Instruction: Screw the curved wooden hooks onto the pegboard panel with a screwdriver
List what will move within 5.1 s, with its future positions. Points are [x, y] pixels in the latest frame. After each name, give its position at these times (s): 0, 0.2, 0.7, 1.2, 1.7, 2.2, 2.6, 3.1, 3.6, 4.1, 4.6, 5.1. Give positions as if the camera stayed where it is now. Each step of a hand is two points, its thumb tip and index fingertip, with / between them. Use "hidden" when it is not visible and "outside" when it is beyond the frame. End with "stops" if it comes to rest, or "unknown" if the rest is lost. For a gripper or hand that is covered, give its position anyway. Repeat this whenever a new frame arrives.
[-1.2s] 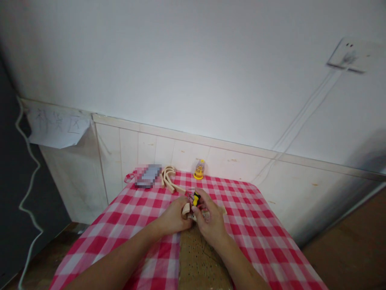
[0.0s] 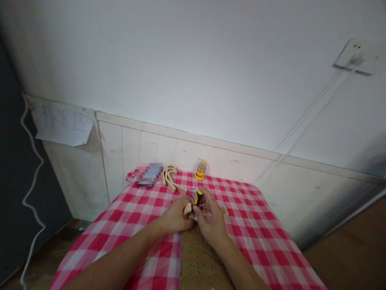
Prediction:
black and yellow screwdriver: [198, 198] [199, 198] [197, 200] [198, 199] [198, 199] [221, 192] [213, 195] [211, 197] stops
curved wooden hook: [191, 213] [191, 213] [190, 213] [191, 213] [191, 212] [198, 216] stops
right hand: [197, 206]/[198, 187] [197, 205]/[198, 187] [196, 206]/[196, 188] [198, 206]/[196, 188] [197, 206]/[196, 188] [217, 195]/[223, 180] [211, 199]/[215, 182] [212, 198]/[212, 185] [210, 198]/[212, 187] [209, 197]/[211, 185] stops

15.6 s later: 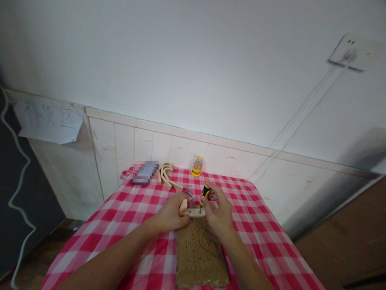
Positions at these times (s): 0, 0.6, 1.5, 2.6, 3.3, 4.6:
black and yellow screwdriver: [205, 193] [206, 194] [204, 194] [203, 194] [204, 193] [194, 195]
right hand: [204, 196]/[205, 183] [205, 197]/[205, 184] [204, 196]/[204, 182] [204, 198]/[203, 182] [204, 197]/[204, 182] [194, 199]/[193, 184]

